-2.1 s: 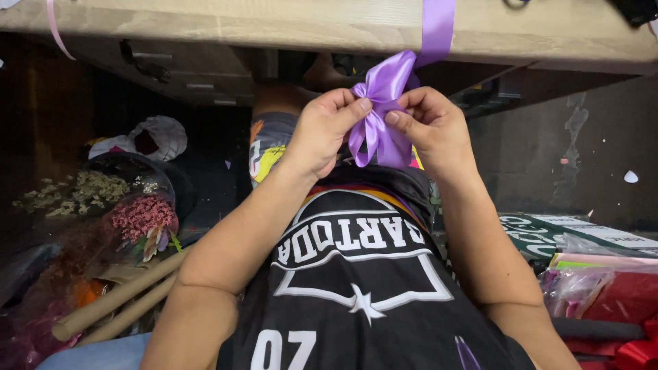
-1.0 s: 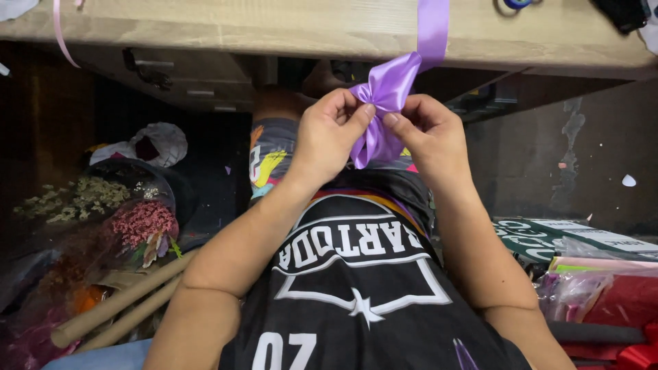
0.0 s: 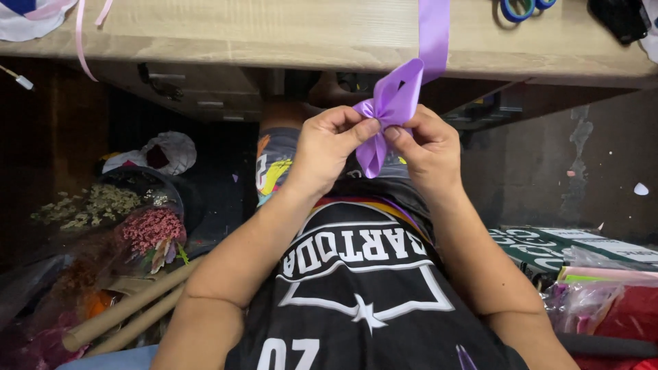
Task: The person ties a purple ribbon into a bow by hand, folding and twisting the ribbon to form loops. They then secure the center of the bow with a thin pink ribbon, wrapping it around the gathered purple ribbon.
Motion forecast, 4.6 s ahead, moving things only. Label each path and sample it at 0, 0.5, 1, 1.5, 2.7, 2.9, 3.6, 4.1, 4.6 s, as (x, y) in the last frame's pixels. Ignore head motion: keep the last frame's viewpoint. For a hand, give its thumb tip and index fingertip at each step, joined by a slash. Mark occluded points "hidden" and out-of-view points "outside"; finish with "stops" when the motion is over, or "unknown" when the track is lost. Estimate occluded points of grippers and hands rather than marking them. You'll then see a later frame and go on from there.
purple satin ribbon bow: (383, 116) (392, 118) (394, 126) (396, 126) (396, 125) (395, 123) (388, 113) (382, 110) (381, 113)
left hand: (380, 119)/(371, 126) (386, 125)/(380, 131) (387, 132)/(381, 137) (386, 130)/(382, 136) (388, 132)/(383, 136) (385, 128)/(382, 132) (378, 119)/(376, 124) (367, 116)/(369, 122) (372, 121)/(367, 126)
right hand: (383, 126)/(386, 127) (392, 130)/(401, 124) (388, 134)/(400, 131) (395, 139)/(406, 134) (394, 136)/(404, 131) (393, 133)/(407, 127) (393, 137)/(393, 127) (397, 149)/(385, 122) (399, 147)/(387, 126)

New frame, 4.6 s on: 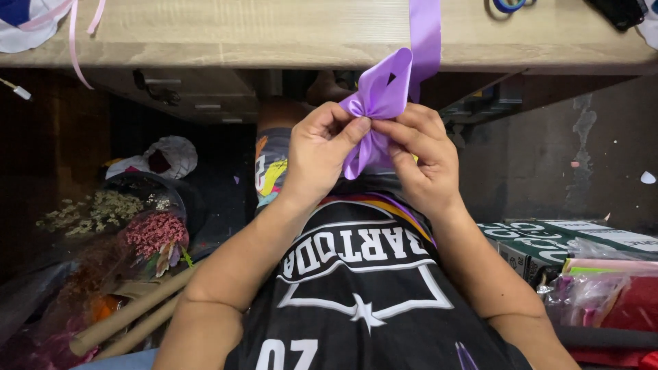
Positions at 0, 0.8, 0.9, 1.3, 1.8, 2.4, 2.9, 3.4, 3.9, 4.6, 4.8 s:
purple satin ribbon bow: (373, 111) (371, 115) (371, 116) (363, 110) (358, 115) (362, 155) (370, 148) (363, 150) (367, 124) (388, 118) (390, 117)
left hand: (365, 119)/(360, 125) (363, 121)/(361, 122) (360, 120)/(358, 121) (353, 103)/(353, 105) (350, 106)/(350, 104) (358, 149)/(354, 150) (358, 153)/(344, 152) (353, 151)/(348, 154) (354, 117)/(360, 114) (376, 120)/(377, 121) (377, 120)/(376, 119)
right hand: (392, 144)/(379, 124) (391, 145)/(373, 127) (394, 147)/(379, 125) (405, 150)/(400, 113) (400, 165)/(390, 140) (388, 155)/(385, 146) (434, 144)/(434, 141) (469, 127)/(480, 129) (409, 101)/(420, 98) (430, 76)/(429, 89) (433, 80)/(430, 91)

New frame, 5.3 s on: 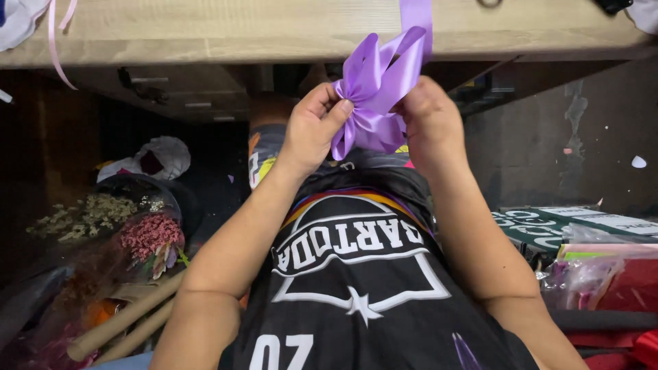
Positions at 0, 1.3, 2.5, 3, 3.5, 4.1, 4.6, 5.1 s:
purple satin ribbon bow: (370, 103) (365, 95) (358, 92) (358, 93) (364, 96) (373, 104) (383, 107) (386, 117)
left hand: (351, 101)/(351, 100) (353, 105)/(349, 105) (346, 102)/(346, 105) (344, 104)/(339, 105) (349, 108)/(343, 110) (361, 111)/(355, 112) (370, 122)/(367, 121) (371, 123)/(370, 125)
right hand: (410, 88)/(400, 87) (364, 114)/(372, 104) (362, 110)/(366, 113) (356, 113)/(364, 122) (363, 119)/(369, 124) (380, 118)/(386, 118) (386, 127)/(392, 117) (382, 140)/(384, 121)

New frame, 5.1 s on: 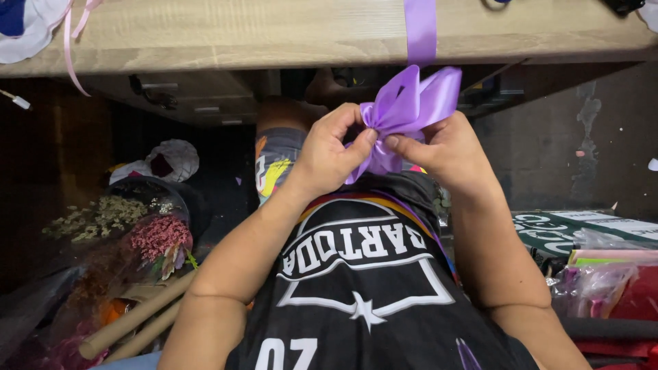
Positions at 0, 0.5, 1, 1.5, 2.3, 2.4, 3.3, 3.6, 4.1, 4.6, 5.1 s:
left hand: (376, 128)/(374, 129) (377, 130)/(374, 132) (380, 127)/(378, 131) (379, 128)/(375, 131) (377, 124)/(378, 132) (377, 124)/(377, 132) (378, 120)/(375, 127) (377, 124)/(374, 129) (381, 131)/(380, 128) (366, 119)/(368, 120) (367, 124)/(364, 124)
right hand: (387, 144)/(389, 125) (389, 145)/(398, 119) (385, 147)/(403, 109) (389, 140)/(403, 119) (390, 138)/(399, 129) (389, 136)/(397, 128) (390, 132)/(399, 120) (394, 130)/(402, 123) (388, 134)/(402, 120) (384, 138)/(385, 129) (387, 141)/(380, 126)

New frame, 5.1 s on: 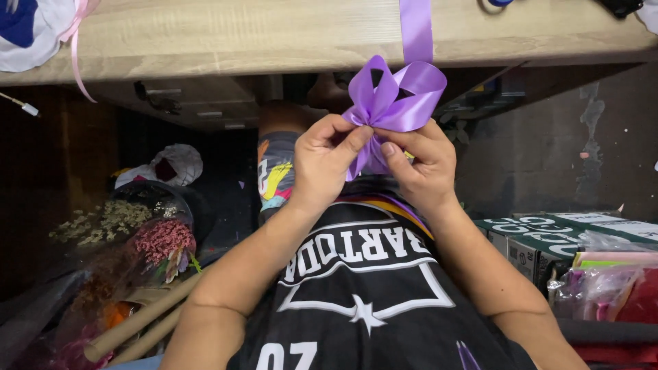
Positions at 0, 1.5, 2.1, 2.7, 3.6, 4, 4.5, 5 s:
purple satin ribbon bow: (382, 116) (355, 116) (340, 111) (241, 78) (375, 124) (366, 113) stops
left hand: (365, 128)/(363, 128) (346, 120)/(348, 119) (322, 112)/(321, 112) (199, 71)/(215, 50) (355, 115)/(360, 114) (348, 108)/(349, 111) (358, 112)/(358, 116) (353, 108)/(346, 115)
right hand: (385, 144)/(378, 130) (391, 150)/(386, 130) (411, 154)/(416, 156) (481, 179)/(473, 171) (396, 123)/(396, 138) (408, 134)/(413, 136) (386, 112)/(388, 109) (392, 126)/(392, 129)

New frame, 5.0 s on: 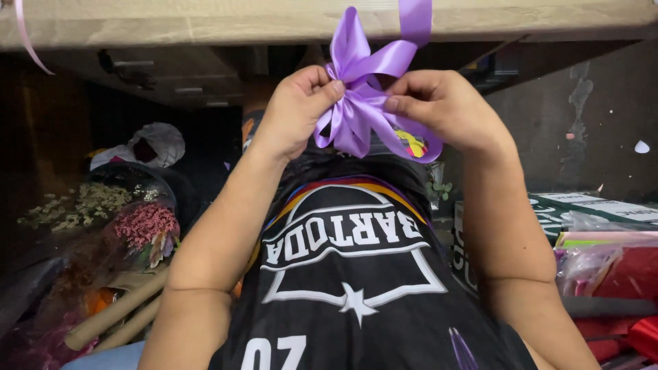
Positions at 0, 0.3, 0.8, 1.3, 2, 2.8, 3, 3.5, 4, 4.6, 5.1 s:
purple satin ribbon bow: (360, 88) (363, 90) (369, 88) (368, 76) (370, 77) (383, 87) (384, 88) (387, 84) (385, 87) (387, 82) (388, 77)
left hand: (344, 85)/(337, 92) (347, 88)/(336, 96) (356, 88)/(349, 93) (352, 85)/(350, 88) (356, 84)/(355, 87) (368, 95)/(362, 100) (369, 96)/(365, 101) (368, 89)/(370, 95) (371, 88)/(376, 94) (371, 92)/(371, 98) (373, 90)/(370, 97)
right hand: (385, 104)/(385, 108) (391, 104)/(389, 102) (375, 102)/(384, 100) (364, 82)/(373, 85) (374, 101)/(380, 100) (378, 106)/(394, 91) (378, 101)/(396, 90) (392, 106)/(400, 99) (384, 100)/(392, 99) (385, 101)/(404, 93) (386, 89)/(398, 99)

